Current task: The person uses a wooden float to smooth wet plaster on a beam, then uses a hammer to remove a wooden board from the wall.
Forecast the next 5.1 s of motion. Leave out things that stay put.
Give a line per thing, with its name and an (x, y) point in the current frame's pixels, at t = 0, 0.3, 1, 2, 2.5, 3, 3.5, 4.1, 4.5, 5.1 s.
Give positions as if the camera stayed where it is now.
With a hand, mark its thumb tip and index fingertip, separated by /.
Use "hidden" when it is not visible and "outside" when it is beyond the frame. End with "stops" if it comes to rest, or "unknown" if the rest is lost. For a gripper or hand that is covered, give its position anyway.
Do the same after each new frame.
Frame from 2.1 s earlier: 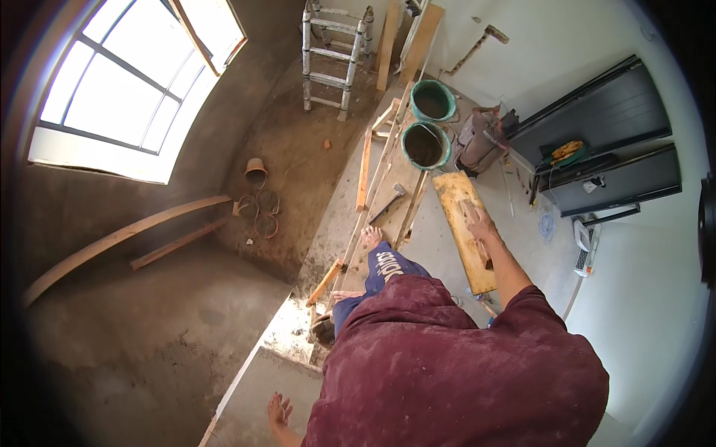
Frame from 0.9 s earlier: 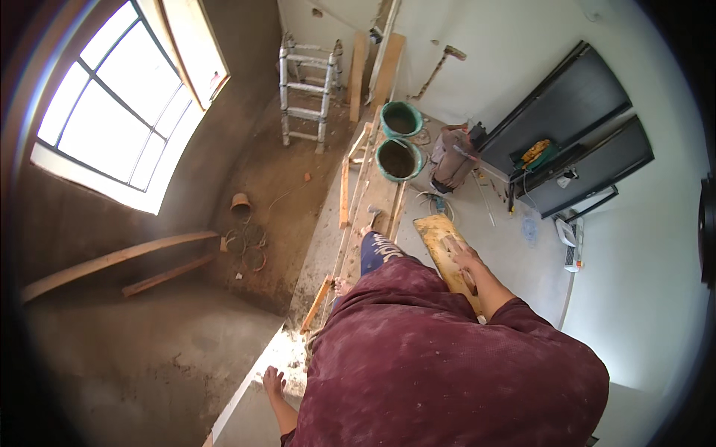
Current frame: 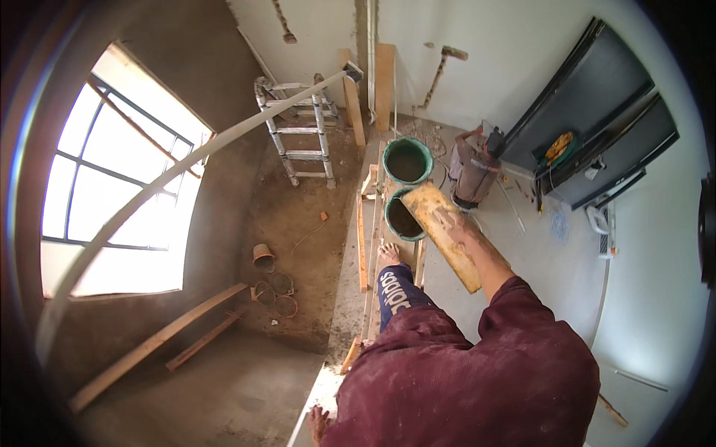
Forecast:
yellow wooden plastering float: (445, 232) (435, 196) (424, 189) (383, 185) (228, 309) (170, 367) (208, 429) outside hidden outside
left hand: (312, 410)/(312, 409) (300, 401)/(298, 403) unknown
right hand: (449, 226)/(442, 207) (431, 188)/(425, 174) (415, 179)/(418, 179) (404, 198)/(400, 185) (260, 304)/(245, 293) (202, 366)/(196, 353) (218, 422)/(222, 419) outside outside outside

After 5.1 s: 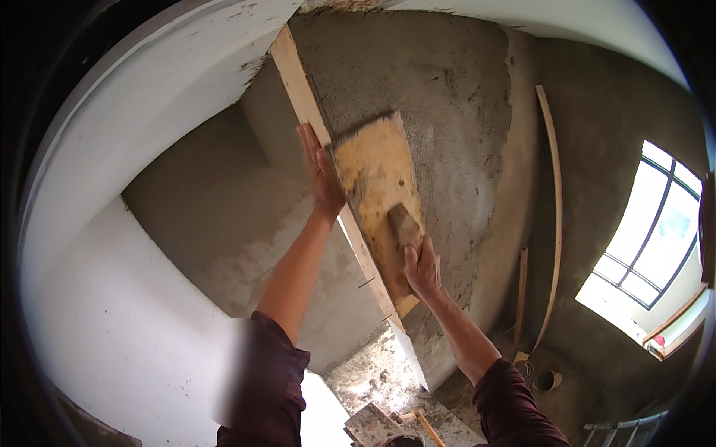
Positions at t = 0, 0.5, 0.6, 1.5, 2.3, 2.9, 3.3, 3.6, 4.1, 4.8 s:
yellow wooden plastering float: (386, 212) (378, 173) (375, 162) (386, 167) (410, 147) (413, 166) (425, 157) (431, 122) (448, 128) (421, 227)
left hand: (321, 151)/(307, 125) (328, 155)/(311, 127) (330, 159)/(314, 129) (344, 180)/(331, 146) (340, 183)/(324, 147) (343, 183)/(325, 147) (342, 184)/(325, 146) (345, 185)/(327, 147) (343, 184)/(323, 145) (338, 181)/(317, 142)
right hand: (407, 236)/(414, 231) (407, 218)/(418, 215) (403, 207)/(415, 206) (406, 203)/(415, 198) (427, 173)/(434, 177) (433, 176)/(435, 184) (444, 163)/(444, 170) (451, 132)/(450, 141) (466, 127)/(464, 142) (435, 242)/(433, 244)

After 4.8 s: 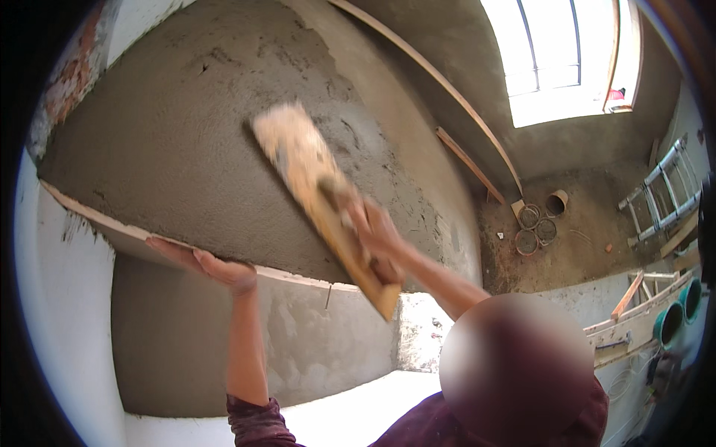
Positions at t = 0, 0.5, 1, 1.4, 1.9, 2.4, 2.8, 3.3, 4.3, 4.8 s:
yellow wooden plastering float: (324, 201) (349, 200) (356, 198) (353, 164) (360, 162) (364, 161) (346, 204) (348, 218) (391, 188) (388, 200)
left hand: (197, 251)/(154, 235) (207, 256)/(157, 240) (209, 256)/(158, 240) (262, 245)/(197, 246) (263, 253)/(200, 249) (255, 256)/(193, 250) (257, 253)/(197, 251) (261, 256)/(200, 253) unknown
right hand: (349, 202)/(351, 204) (366, 194)/(364, 197) (374, 184)/(369, 193) (365, 150)/(362, 165) (374, 153)/(373, 158) (376, 149)/(373, 163) (376, 204)/(368, 208) (376, 222)/(371, 224) (403, 168)/(398, 175) (406, 190)/(403, 196)

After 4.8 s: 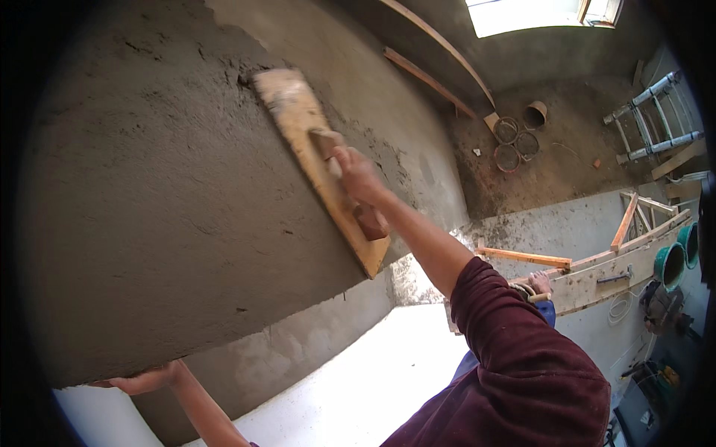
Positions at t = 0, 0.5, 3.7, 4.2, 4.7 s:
yellow wooden plastering float: (322, 168) (358, 194) (368, 202) (415, 247) (327, 202)
left hand: (166, 334)/(101, 372) (133, 349)/(90, 367) unknown
right hand: (341, 150)/(341, 156) (372, 188)/(370, 192) (380, 183)/(374, 195) (423, 229)/(418, 234) (347, 204)/(347, 203)

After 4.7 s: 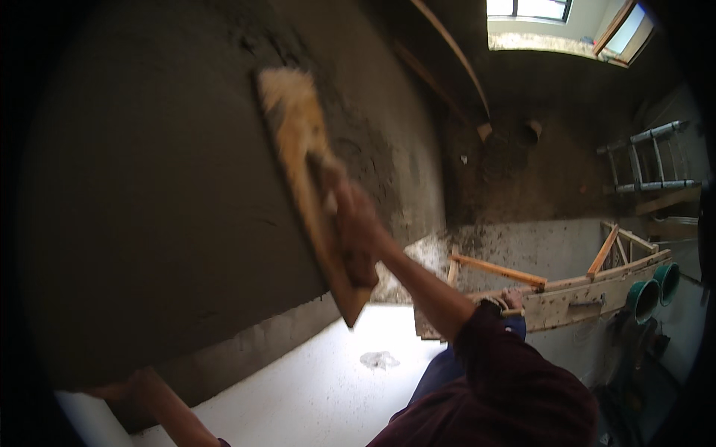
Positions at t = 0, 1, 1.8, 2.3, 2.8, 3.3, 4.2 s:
yellow wooden plastering float: (315, 190) (332, 165) (347, 174) (328, 150) (338, 152) (242, 158) (268, 122)
left hand: (121, 348)/(77, 395) (138, 331)/(75, 387) (137, 326)/(79, 385) (136, 322)/(76, 389) (132, 322)/(77, 392) unknown
right hand: (338, 195)/(337, 194) (338, 143)/(335, 150) (368, 163)/(360, 171) (345, 132)/(338, 138) (353, 137)/(348, 145) (280, 158)/(281, 156) (280, 94)/(281, 108)

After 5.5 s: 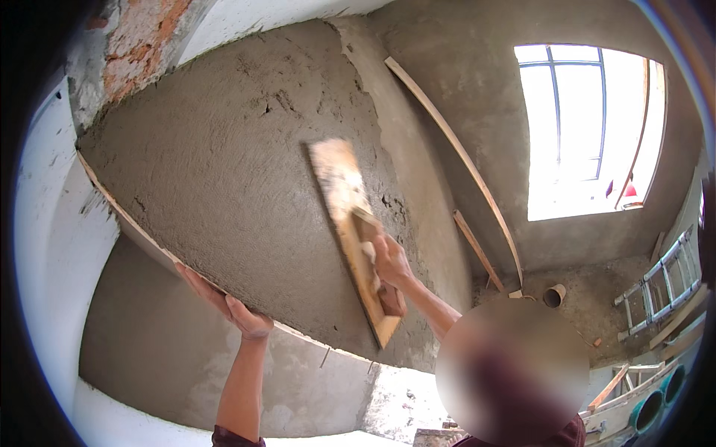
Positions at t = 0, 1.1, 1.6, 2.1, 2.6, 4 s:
yellow wooden plastering float: (356, 237) (390, 222) (336, 147) (326, 136) (320, 142) (255, 242)
left hand: (240, 305)/(186, 270) (238, 301)/(187, 267) (242, 299)/(196, 265) (241, 299)/(196, 264) (239, 298)/(196, 265) (210, 260)/(182, 231)
right hand: (376, 229)/(373, 232) (395, 209)/(394, 215) (350, 125)/(350, 143) (344, 114)/(346, 130) (335, 102)/(334, 127) (292, 248)/(307, 251)

